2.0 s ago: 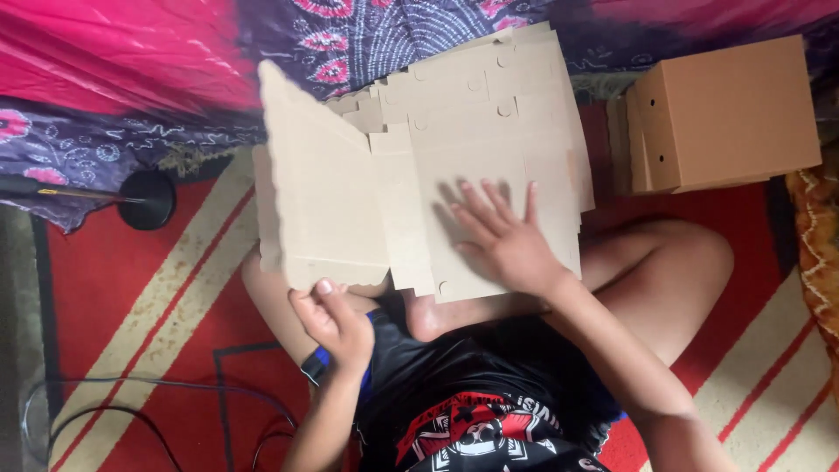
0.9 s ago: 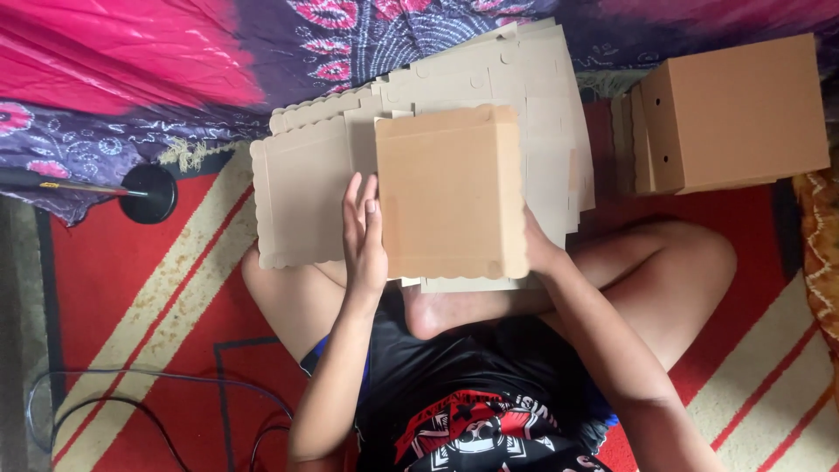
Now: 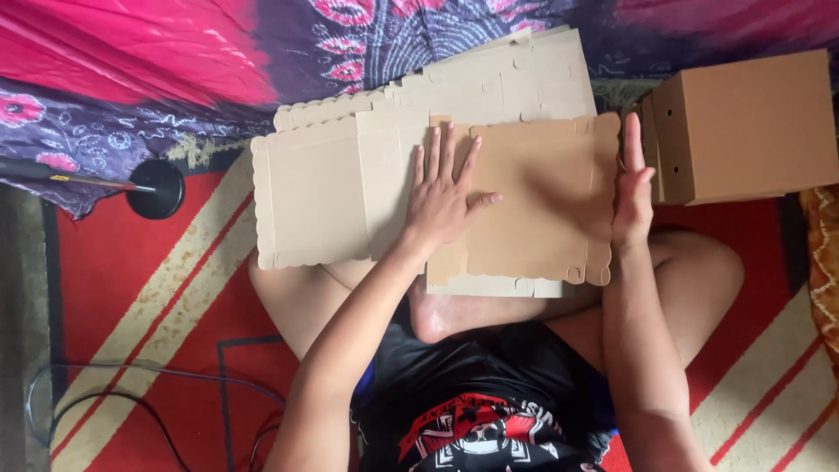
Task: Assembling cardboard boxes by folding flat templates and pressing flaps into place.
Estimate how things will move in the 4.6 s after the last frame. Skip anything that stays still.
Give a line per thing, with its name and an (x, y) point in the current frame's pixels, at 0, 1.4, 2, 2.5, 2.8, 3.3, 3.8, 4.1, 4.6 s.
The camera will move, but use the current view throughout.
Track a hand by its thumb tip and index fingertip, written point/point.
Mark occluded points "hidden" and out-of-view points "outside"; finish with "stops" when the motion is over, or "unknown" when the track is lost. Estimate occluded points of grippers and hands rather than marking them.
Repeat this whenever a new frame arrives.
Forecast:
flat cardboard box template with scalloped edge: (522, 199) (490, 207) (509, 171) (510, 180) (511, 183) (507, 182) (507, 169) stops
left hand: (501, 196)/(475, 138) (440, 278)/(449, 257) (472, 278)/(451, 228) (442, 267)/(445, 235) (439, 270)/(444, 237) (437, 268)/(440, 240) stops
right hand: (650, 159)/(639, 110) (455, 259)/(451, 219) (451, 217)/(434, 184) (435, 164)/(425, 138) (426, 171)/(426, 128) (437, 227)/(429, 180) (456, 232)/(433, 215) (448, 186)/(428, 162) (431, 174)/(430, 131)

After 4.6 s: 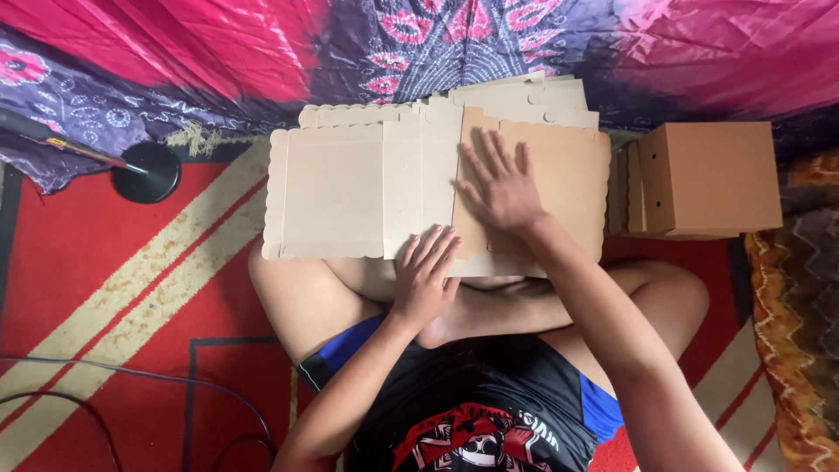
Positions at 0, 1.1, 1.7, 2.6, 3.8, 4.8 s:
right hand: (455, 183)/(456, 145) (466, 196)/(457, 161) (463, 187)/(458, 154) (463, 223)/(454, 195) (444, 217)/(453, 163) (451, 149)/(468, 109)

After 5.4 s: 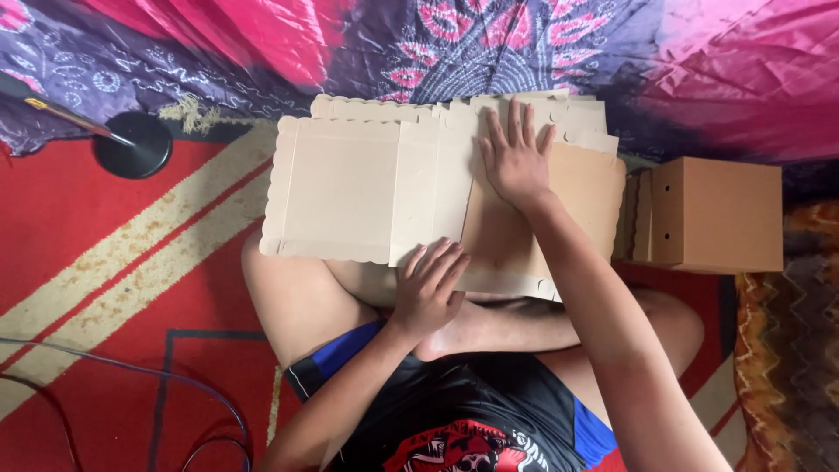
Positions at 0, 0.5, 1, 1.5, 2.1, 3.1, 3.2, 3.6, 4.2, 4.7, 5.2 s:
right hand: (482, 139)/(491, 111) (466, 193)/(478, 154) (453, 247)/(473, 187) (455, 192)/(485, 137) (476, 151)/(492, 118) (465, 272)/(455, 236) (467, 253)/(455, 221) (476, 177)/(469, 150) (470, 191)/(493, 154) (467, 268)/(468, 232) (464, 212)/(472, 177)

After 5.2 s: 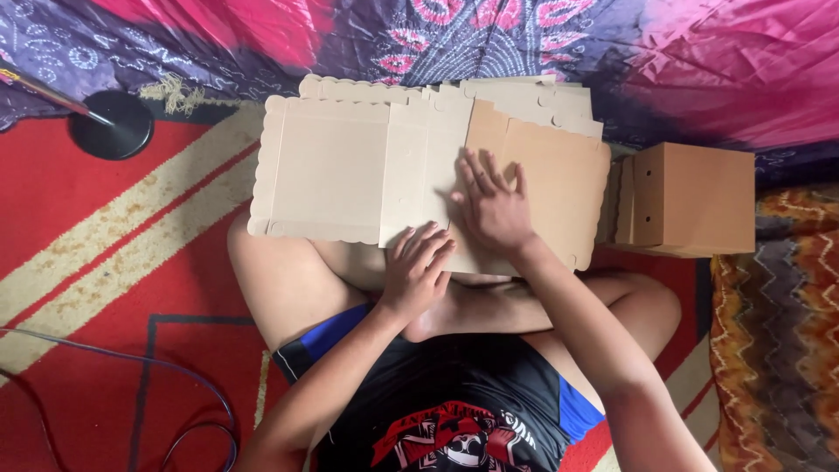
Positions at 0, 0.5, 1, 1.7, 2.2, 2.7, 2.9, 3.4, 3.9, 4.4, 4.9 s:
right hand: (452, 195)/(459, 160) (457, 147)/(469, 113) (442, 220)/(468, 158) (452, 166)/(483, 107) (468, 115)/(496, 84) (452, 194)/(470, 145) (442, 226)/(467, 162) (446, 183)/(489, 122) (467, 115)/(502, 83) (446, 206)/(474, 151) (442, 225)/(476, 153)

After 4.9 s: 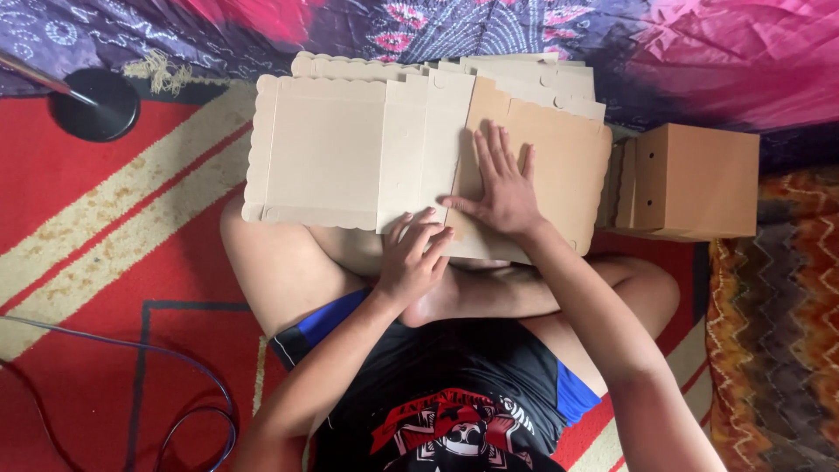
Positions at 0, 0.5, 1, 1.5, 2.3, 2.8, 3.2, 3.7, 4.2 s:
flat cardboard box template with scalloped edge: (528, 168) (531, 167) (532, 169) (534, 166) (532, 167) (531, 169) (534, 172) (541, 174) (546, 172)
left hand: (447, 242)/(454, 232) (438, 240)/(453, 232) (437, 241)/(454, 232) (447, 240)/(456, 231) (441, 237)/(452, 237) (447, 238)/(455, 237) (446, 244)/(459, 235) (468, 257)/(469, 230) (487, 241)/(492, 200)
right hand: (440, 207)/(476, 132) (452, 133)/(491, 69) (459, 121)/(484, 73) (438, 217)/(464, 143) (460, 110)/(507, 62) (517, 130)/(532, 99) (584, 199)/(636, 167) (589, 195)/(639, 169) (605, 185)/(649, 166)

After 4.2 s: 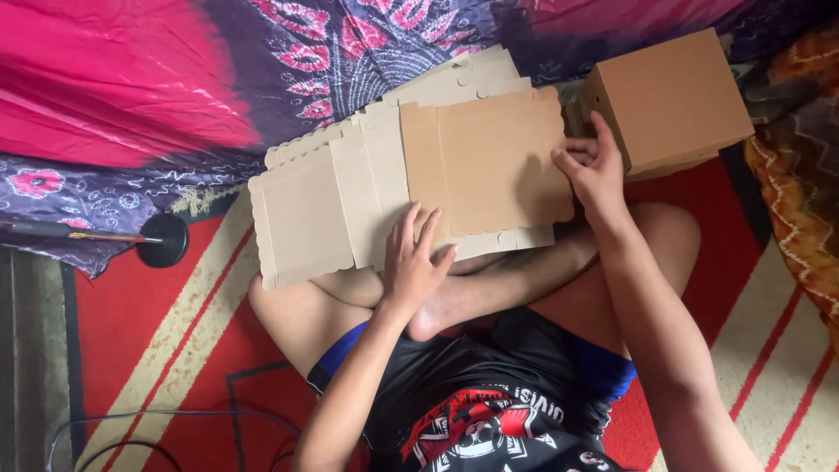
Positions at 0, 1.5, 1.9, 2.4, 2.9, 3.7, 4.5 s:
flat cardboard box template with scalloped edge: (488, 165) (391, 198) (387, 203) (387, 197) (385, 190) (383, 170) (385, 171)
left hand: (454, 247)/(439, 211) (345, 260)/(329, 252) (341, 252)/(328, 252) (328, 262)/(320, 271) (351, 264)/(357, 277) (431, 251)/(422, 223) (436, 258)/(424, 226)
right hand: (557, 152)/(600, 114) (441, 290)/(416, 241) (472, 271)/(444, 250) (501, 250)/(466, 244) (493, 228)/(475, 201) (473, 197)/(466, 179) (444, 228)/(440, 223)

